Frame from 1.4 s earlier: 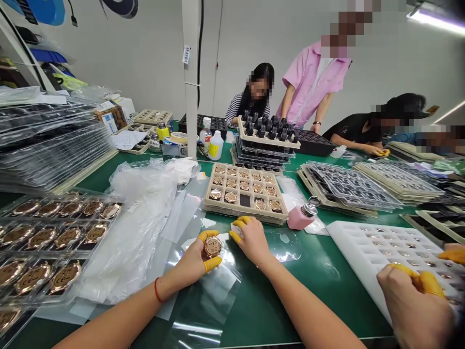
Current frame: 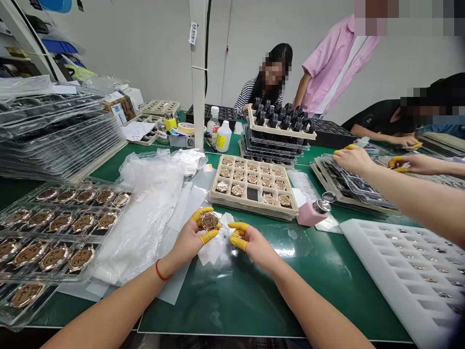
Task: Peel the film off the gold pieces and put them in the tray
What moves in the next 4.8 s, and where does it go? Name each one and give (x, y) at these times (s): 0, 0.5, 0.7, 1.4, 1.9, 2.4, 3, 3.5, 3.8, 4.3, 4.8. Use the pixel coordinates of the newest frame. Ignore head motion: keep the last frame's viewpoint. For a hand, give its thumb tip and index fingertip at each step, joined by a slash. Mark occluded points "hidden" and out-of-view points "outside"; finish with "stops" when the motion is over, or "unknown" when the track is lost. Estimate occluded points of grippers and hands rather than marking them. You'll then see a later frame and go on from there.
rose-gold watch case: (209, 222) (216, 231) (215, 230) (222, 239) (222, 239) (222, 242) (223, 243) (222, 244) (225, 245) (255, 193) (251, 195)
rose-gold watch case: (237, 190) (237, 190) (237, 190) (237, 190) (237, 190) (237, 190) (237, 190) (237, 190) (237, 190) (237, 190) (233, 207)
small white card with yellow edge: hidden hidden hidden hidden hidden (252, 240) (235, 233) (239, 246) (240, 231) (257, 231) (257, 231)
clear plastic film sheet: (216, 254) (221, 257) (221, 269) (221, 266) (220, 280) (219, 277) (217, 284) (216, 282) (218, 282) (217, 276) (217, 276)
left hand: (219, 231)/(213, 211) (223, 241)/(221, 220) (222, 241)/(220, 221) (228, 252)/(230, 229) (228, 252)/(228, 229) (230, 254)/(230, 232) (231, 257)/(233, 235) (232, 258)/(232, 236) (232, 257)/(235, 231) (230, 253)/(230, 228) (227, 248)/(224, 220)
right hand: (230, 239)/(228, 227) (236, 237)/(237, 240) (237, 236)/(239, 240) (227, 236)/(225, 242) (233, 234)/(234, 235) (252, 240)/(254, 244) (240, 237)/(233, 235) (248, 246)/(237, 239) (242, 239)/(236, 226) (253, 188)/(251, 186) (230, 208)/(233, 199)

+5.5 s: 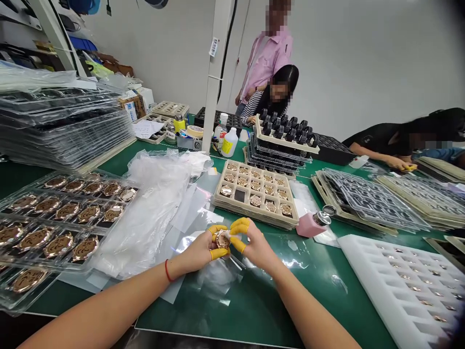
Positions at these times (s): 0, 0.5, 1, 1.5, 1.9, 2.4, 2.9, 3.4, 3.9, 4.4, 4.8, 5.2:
rose-gold watch case: (223, 239) (221, 237) (219, 232) (218, 231) (223, 236) (223, 238) (224, 239) (224, 240) (225, 242) (226, 240) (224, 238) (240, 199)
small white card with yellow edge: (257, 236) (257, 236) (257, 236) (257, 236) (257, 236) (257, 236) (255, 236) hidden hidden hidden (248, 232) (253, 234)
clear plastic film sheet: (217, 273) (217, 276) (220, 262) (220, 262) (220, 268) (219, 276) (219, 278) (217, 287) (217, 285) (212, 292) (217, 277) (217, 277)
left hand: (231, 252)/(231, 231) (230, 250)/(230, 231) (226, 242)/(225, 223) (227, 241)/(223, 221) (228, 248)/(228, 227) (228, 249)/(230, 230) (231, 251)/(229, 230) (231, 252)/(233, 235) (232, 254)/(234, 237) (233, 253)/(235, 237) (231, 252)/(230, 230) (228, 249)/(226, 223)
right hand: (229, 236)/(227, 236) (227, 238)/(222, 240) (230, 241)/(231, 245) (235, 237)/(237, 241) (231, 234)/(228, 239) (228, 235)/(228, 240) (253, 240)/(253, 231) (230, 246)/(226, 247) (234, 241)/(230, 243) (235, 249)/(225, 251) (249, 230)/(246, 224) (240, 201)/(237, 196)

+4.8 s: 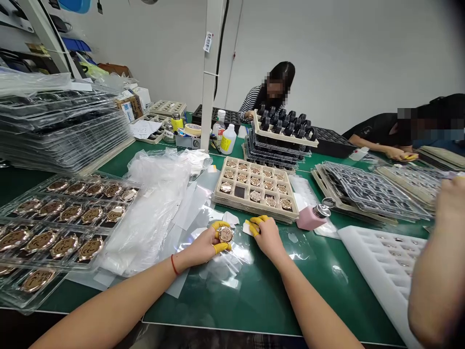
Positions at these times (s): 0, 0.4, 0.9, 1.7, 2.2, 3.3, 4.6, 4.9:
rose-gold watch case: (225, 234) (240, 195) stops
rose-gold watch case: (226, 188) (226, 188) (225, 187) (224, 235) (223, 234) (215, 221) (226, 235) (225, 235)
clear plastic film sheet: (220, 271) (220, 272) (220, 272) (220, 269) (220, 269) (217, 262) (218, 266) (217, 267)
left hand: (232, 247)/(232, 227) (230, 244)/(227, 220) (229, 243)/(230, 226) (231, 247)/(231, 226) (231, 250)/(233, 228) (223, 229)/(217, 210) (233, 248)/(234, 225) (232, 247)/(233, 225)
right hand: (250, 225)/(247, 220) (240, 197)/(237, 193) (223, 189)/(228, 188) (231, 219)/(230, 219) (228, 239)/(223, 240) (234, 233)/(229, 226) (231, 234)/(230, 238) (233, 233)/(231, 232)

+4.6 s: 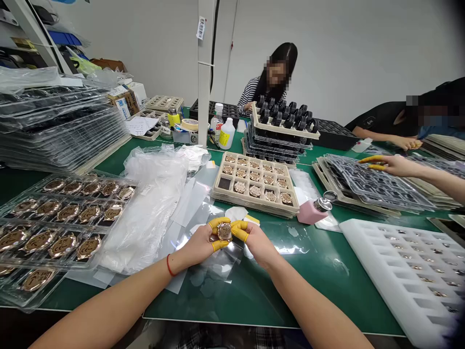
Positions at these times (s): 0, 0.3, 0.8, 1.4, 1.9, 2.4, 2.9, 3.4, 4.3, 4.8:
rose-gold watch case: (224, 231) (223, 231) (223, 231) (223, 231) (224, 232) (224, 232) (226, 235) (224, 180) stops
rose-gold watch case: (227, 170) (227, 170) (227, 170) (227, 170) (227, 170) (227, 170) (227, 170) (227, 170) (226, 191) (228, 234)
small white card with yellow edge: (252, 222) (252, 222) (248, 221) (232, 223) (241, 224) (249, 226) (253, 225) stops
clear plastic film sheet: (217, 262) (216, 263) (212, 272) (213, 271) (211, 277) (211, 268) (209, 274) (219, 255) stops
left hand: (231, 243)/(233, 221) (231, 243)/(231, 221) (231, 242)/(230, 222) (232, 243)/(234, 223) (232, 244)/(233, 226) (230, 243)/(231, 220) (229, 245)/(234, 228) (225, 234)/(226, 233) (229, 236)/(224, 219) unknown
right hand: (229, 230)/(228, 234) (232, 228)/(230, 228) (247, 225)/(245, 226) (236, 225)/(230, 225) (240, 242)/(229, 245) (244, 223)/(241, 216) (222, 230)/(220, 231) (229, 174)/(227, 173) (224, 194)/(226, 180) (221, 238)/(223, 215)

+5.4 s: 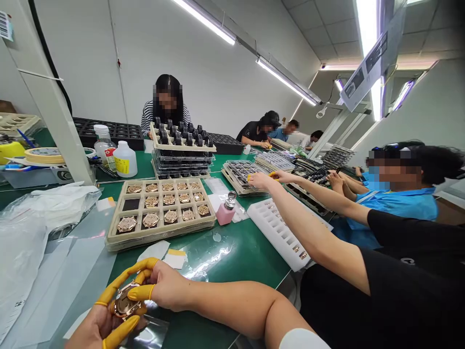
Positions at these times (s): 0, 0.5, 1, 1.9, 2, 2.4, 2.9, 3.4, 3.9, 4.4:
rose-gold watch case: (128, 302) (125, 298) (124, 301) (120, 297) (121, 296) (119, 294) (127, 304) stops
clear plastic film sheet: (144, 330) (144, 330) outside (129, 347) (126, 348) outside outside outside outside outside
left hand: (140, 320)/(130, 278) (138, 313)/(134, 279) (136, 310)/(136, 279) (128, 307)/(124, 279) (128, 308)/(126, 279) (128, 305)/(122, 278) (136, 316)/(137, 283) stops
right hand: (118, 309)/(125, 277) (155, 255)/(157, 253) (134, 298)/(129, 304) (143, 284)/(142, 288) (138, 295)/(139, 298) (139, 290)/(143, 292) (125, 301)/(131, 305) (125, 302)/(137, 301) (128, 297)/(134, 303) (126, 301)/(137, 301)

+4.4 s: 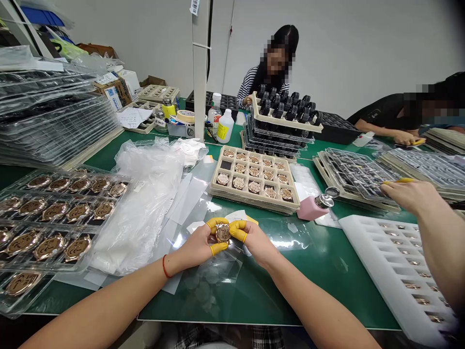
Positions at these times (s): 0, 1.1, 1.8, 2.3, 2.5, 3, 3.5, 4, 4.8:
rose-gold watch case: (222, 233) (219, 232) (221, 234) (221, 230) (221, 229) (227, 163) stops
rose-gold watch case: (240, 169) (240, 169) (240, 169) (240, 169) (240, 169) (241, 169) (242, 169) (238, 183) (221, 227)
clear plastic film sheet: (217, 269) (209, 275) (207, 283) (207, 275) (205, 269) (205, 269) (205, 269) (205, 269) (216, 273)
left hand: (228, 245)/(230, 223) (229, 243)/(231, 224) (232, 244)/(232, 226) (228, 243)/(229, 220) (228, 242)/(229, 215) (227, 238)/(230, 225) (227, 239)/(230, 234) (227, 237)/(226, 215) (228, 239)/(227, 218)
right hand: (227, 231)/(231, 236) (231, 237)/(227, 236) (235, 240)/(222, 240) (252, 222)/(250, 216) (230, 224)/(228, 210) (232, 159)/(230, 156) (240, 166)/(244, 166) (237, 185)/(237, 175) (236, 223)/(234, 223)

